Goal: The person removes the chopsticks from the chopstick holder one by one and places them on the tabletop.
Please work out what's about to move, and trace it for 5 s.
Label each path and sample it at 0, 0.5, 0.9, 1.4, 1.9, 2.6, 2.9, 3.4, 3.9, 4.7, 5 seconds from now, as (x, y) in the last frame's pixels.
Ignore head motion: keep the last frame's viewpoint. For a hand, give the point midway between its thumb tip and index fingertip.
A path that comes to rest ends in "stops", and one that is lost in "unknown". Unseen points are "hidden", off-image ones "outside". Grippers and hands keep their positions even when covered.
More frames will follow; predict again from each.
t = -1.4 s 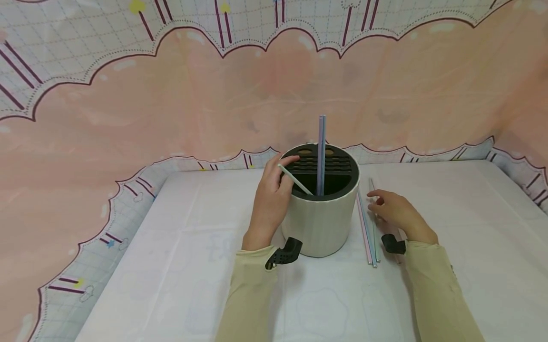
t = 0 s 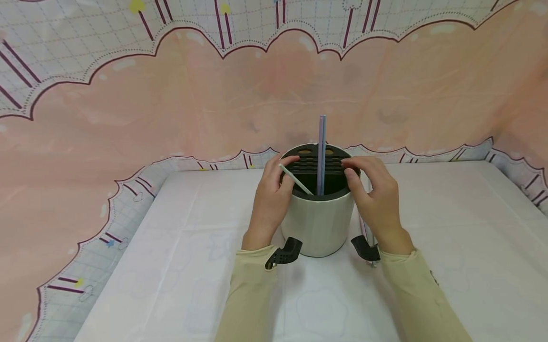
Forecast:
blue chopstick: (321, 156) (321, 156) (316, 161) (341, 160) (364, 157) (397, 152) (404, 150) (418, 149) (420, 150) (416, 148) (403, 151)
right hand: (340, 165) (318, 172) (316, 178) (325, 184) (342, 171) (381, 151) (392, 147) (411, 144) (417, 144) (414, 142) (399, 147)

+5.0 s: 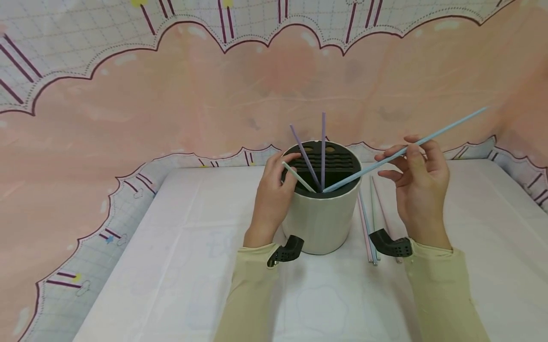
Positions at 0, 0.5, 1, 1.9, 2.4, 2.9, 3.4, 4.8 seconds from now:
blue chopstick: (406, 149) (398, 152) (398, 151) (403, 150) (432, 148) (440, 155) (381, 199) (376, 221)
right hand: (402, 144) (395, 147) (396, 145) (404, 144) (436, 139) (442, 141) (373, 176) (362, 184)

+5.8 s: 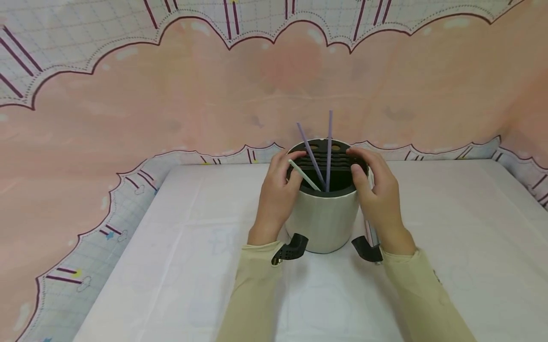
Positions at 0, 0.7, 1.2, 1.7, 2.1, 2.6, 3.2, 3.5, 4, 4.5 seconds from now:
green chopstick: (305, 176) (305, 176) (322, 176) (328, 174) (340, 164) (356, 155) stops
purple chopstick: (330, 151) (330, 151) (322, 163) (324, 160) (335, 159) (348, 156) (348, 156) (347, 156) (344, 157) (338, 155)
right hand: (348, 157) (326, 171) (322, 185) (322, 194) (328, 185) (337, 178) (338, 179) (338, 179) (336, 180) (338, 174)

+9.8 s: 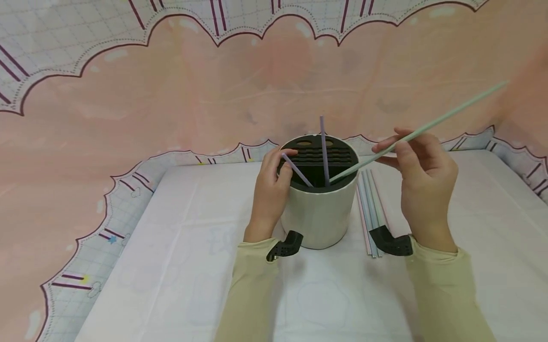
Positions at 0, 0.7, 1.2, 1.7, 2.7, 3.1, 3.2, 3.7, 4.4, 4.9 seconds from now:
green chopstick: (417, 132) (450, 120) (444, 133) (409, 157) (398, 215) (401, 212) (400, 212) (413, 212) stops
right hand: (390, 137) (435, 124) (427, 129) (392, 149) (377, 191) (378, 193) (378, 193) (375, 189) (363, 158) (348, 154)

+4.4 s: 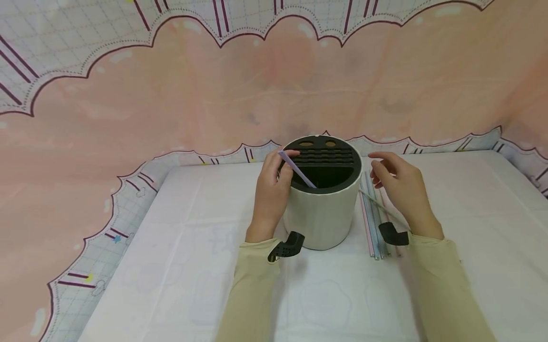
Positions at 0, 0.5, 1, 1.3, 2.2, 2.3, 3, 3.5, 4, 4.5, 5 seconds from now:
purple chopstick: (298, 169) (298, 169) (298, 169) (298, 169) (320, 157) (330, 154) (404, 134) (441, 135) (453, 143) (463, 141) (385, 161)
right hand: (365, 160) (348, 156) (321, 166) (306, 177) (315, 181) (320, 177) (376, 140) (422, 133) (457, 133) (458, 128) (375, 151)

